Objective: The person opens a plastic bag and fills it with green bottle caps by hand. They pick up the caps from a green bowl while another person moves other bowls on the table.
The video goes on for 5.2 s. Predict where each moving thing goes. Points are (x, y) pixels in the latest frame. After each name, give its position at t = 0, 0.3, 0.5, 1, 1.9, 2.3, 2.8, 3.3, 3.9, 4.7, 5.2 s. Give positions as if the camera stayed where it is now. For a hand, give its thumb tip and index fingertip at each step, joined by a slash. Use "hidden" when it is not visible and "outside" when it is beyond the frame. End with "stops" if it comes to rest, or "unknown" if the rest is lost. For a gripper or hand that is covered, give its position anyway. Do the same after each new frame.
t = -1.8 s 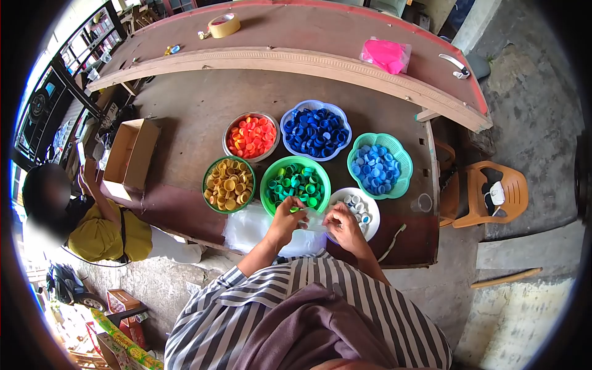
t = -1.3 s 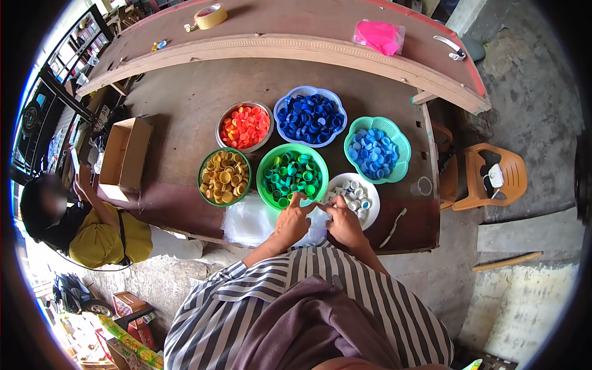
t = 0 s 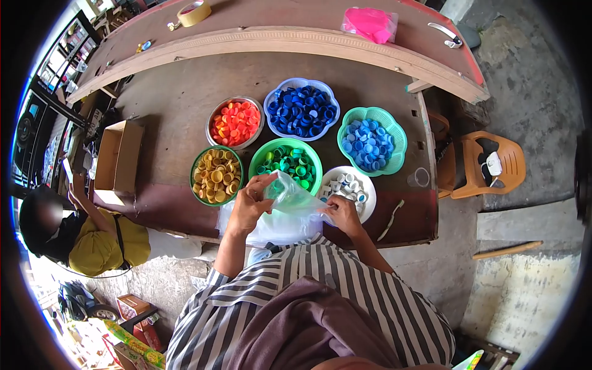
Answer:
clear plastic bag: (294, 197) (286, 194) (285, 194) (286, 199) (257, 209) (238, 219) (229, 219) (232, 221) (237, 221) (256, 222) (260, 208)
metal bowl of orange caps: (236, 123) (236, 123) (236, 123) (236, 123) (236, 123) (231, 122) (234, 122) (220, 120) stops
lavender basket of dark blue caps: (302, 109) (302, 109) (302, 109) (302, 109) (302, 109) (302, 109) (302, 109) (299, 109) (283, 113) stops
teal basket of light blue caps: (372, 141) (372, 141) (372, 141) (372, 141) (372, 141) (372, 141) (372, 141) (372, 141) (372, 141) (354, 130) (354, 131)
left hand: (273, 204)/(277, 178) (269, 202)/(273, 175) (266, 200)/(269, 173) (262, 205)/(265, 178) (246, 199)/(250, 195) (225, 215)/(222, 204) (215, 216)/(217, 204) (219, 214)/(225, 207) (226, 216)/(231, 207) (242, 214)/(248, 202) (243, 201)/(237, 189)
right hand: (319, 211)/(326, 205) (320, 216)/(322, 205) (319, 218)/(320, 203) (317, 217)/(321, 205) (304, 149)/(302, 142) (251, 145)/(256, 132) (245, 141)/(257, 135) (271, 133)/(275, 126) (265, 144)/(264, 140) (336, 156)/(331, 146) (368, 186)/(372, 176)

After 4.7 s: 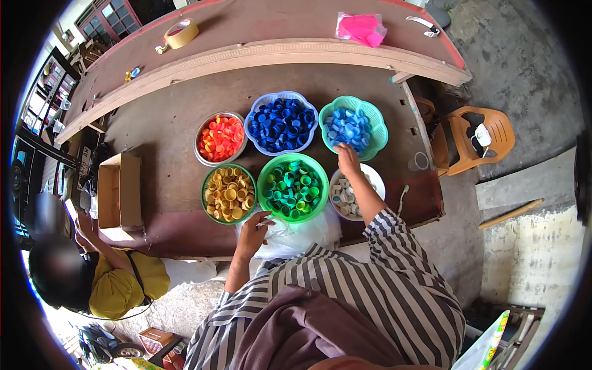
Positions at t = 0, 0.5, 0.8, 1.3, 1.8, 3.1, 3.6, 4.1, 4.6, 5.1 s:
clear plastic bag: (280, 231) (283, 215) (299, 203) (302, 186) (239, 167) (299, 201) (283, 204) (270, 205) (271, 194) (273, 190)
green bottle cap: hidden hidden hidden hidden hidden (300, 192) (308, 188) (313, 185) stops
left hand: (265, 226)/(269, 213) (269, 213)/(262, 203) (286, 200)/(299, 194) (290, 187)/(297, 164) (229, 179)/(217, 155) (288, 205)/(293, 180) (269, 214)/(272, 191) (255, 215)/(253, 192) (253, 190)/(252, 172) (256, 197)/(258, 183)
right hand: (339, 155)/(334, 147) (374, 178)/(376, 168) (351, 178)/(349, 168) (320, 179)/(319, 164) (344, 169)/(342, 163) (309, 197)/(307, 186) (325, 170)/(322, 167) (316, 184)/(318, 183) (326, 182)/(322, 182) (323, 183)/(321, 184)

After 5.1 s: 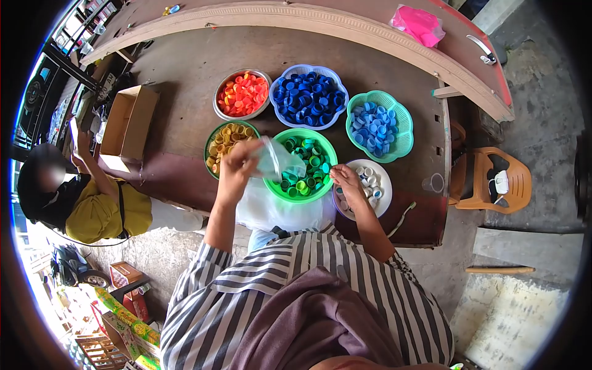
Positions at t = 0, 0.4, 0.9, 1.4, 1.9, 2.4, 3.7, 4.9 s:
clear plastic bag: (278, 160) (282, 196) (282, 196) (293, 186) (316, 124) (302, 144) (283, 161) (258, 165)
green bottle cap: (326, 168) (327, 172) (322, 174) (327, 153) (335, 120) hidden (329, 160) hidden
left hand: (256, 162)/(263, 148) (264, 233)/(267, 231) (265, 234)/(267, 232) (272, 210)/(275, 207) (282, 189)/(286, 191) (284, 188)/(273, 161) (268, 155)/(278, 148) (241, 162)/(248, 147)
right hand: (332, 170)/(329, 171) (330, 172)/(329, 173) (324, 176)/(325, 176) (315, 171)/(307, 185) (343, 108)/(335, 103) (313, 131)/(306, 126) (334, 159)/(331, 159) (311, 177)/(312, 175)

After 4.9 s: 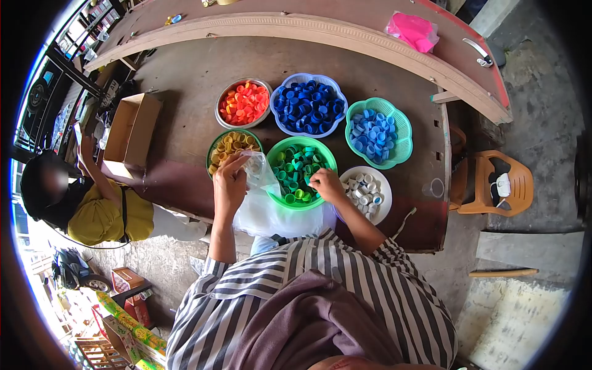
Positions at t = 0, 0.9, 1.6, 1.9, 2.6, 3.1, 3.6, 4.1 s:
clear plastic bag: (259, 172) (284, 180) (257, 180) (261, 174) (263, 172) (264, 168) (269, 171) (260, 173)
green bottle cap: hidden hidden hidden hidden (302, 160) (302, 164) (258, 171) hidden
left hand: (242, 170)/(249, 154) (270, 183)/(278, 167) (236, 181)/(246, 166) (241, 173)/(252, 159) (243, 169)/(257, 156) (243, 163)/(257, 151) (251, 167)/(264, 155) (239, 170)/(251, 156)
right hand: (311, 184)/(313, 182) (300, 180)/(292, 170) (301, 175)/(302, 171) (313, 170)/(310, 170) (302, 164)/(301, 154) (300, 168)/(305, 165) (266, 175)/(265, 169) (293, 177)/(293, 176)

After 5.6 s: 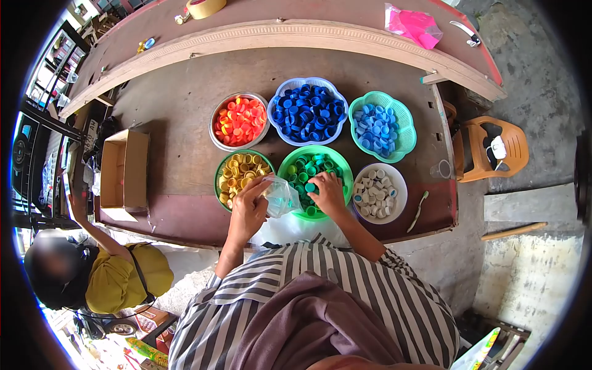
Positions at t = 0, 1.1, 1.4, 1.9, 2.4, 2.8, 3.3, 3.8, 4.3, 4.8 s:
clear plastic bag: (281, 196) (286, 198) (285, 197) (289, 198) (289, 201) (287, 199) (286, 197) (295, 204) (281, 206) (280, 206)
green bottle cap: hidden hidden hidden hidden hidden hidden (328, 170) (310, 197) hidden hidden
left hand: (263, 201)/(271, 183) (269, 203)/(278, 185) (267, 202)/(277, 184) (273, 203)/(283, 186) (273, 206)/(284, 188) (270, 204)/(280, 186) (268, 201)/(278, 183) (279, 208)/(291, 191) (258, 212)/(267, 192) (260, 212)/(269, 192)
right hand: (310, 194)/(312, 183) (326, 160)/(324, 156) (323, 164)/(322, 157) (331, 176)/(329, 174) (315, 179)/(313, 171) (324, 167)/(322, 163) (336, 169)/(333, 171) (317, 205)/(318, 201) (353, 180)/(353, 175) (340, 172)/(338, 166)

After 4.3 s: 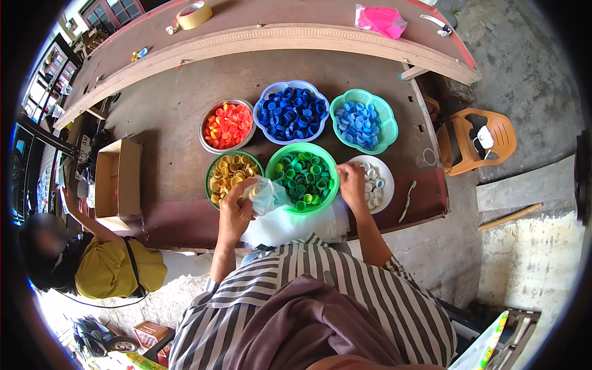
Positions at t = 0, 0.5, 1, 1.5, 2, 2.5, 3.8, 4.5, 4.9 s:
green bottle cap: hidden hidden hidden hidden (296, 162) (317, 165) (274, 183) hidden hidden
left hand: (247, 202)/(255, 182) (249, 202)/(256, 182) (260, 193)/(269, 172) (249, 197)/(259, 175) (249, 194)/(258, 172) (251, 196)/(260, 175) (257, 202)/(266, 179) (249, 201)/(257, 178) (250, 199)/(259, 177)
right hand: (338, 171)/(337, 166) (326, 167)/(324, 161) (310, 178)/(314, 161) (301, 158)/(301, 151) (294, 169)/(294, 155) (312, 171)/(313, 160) (277, 191)/(280, 178) (328, 174)/(325, 172) (327, 174)/(328, 173)

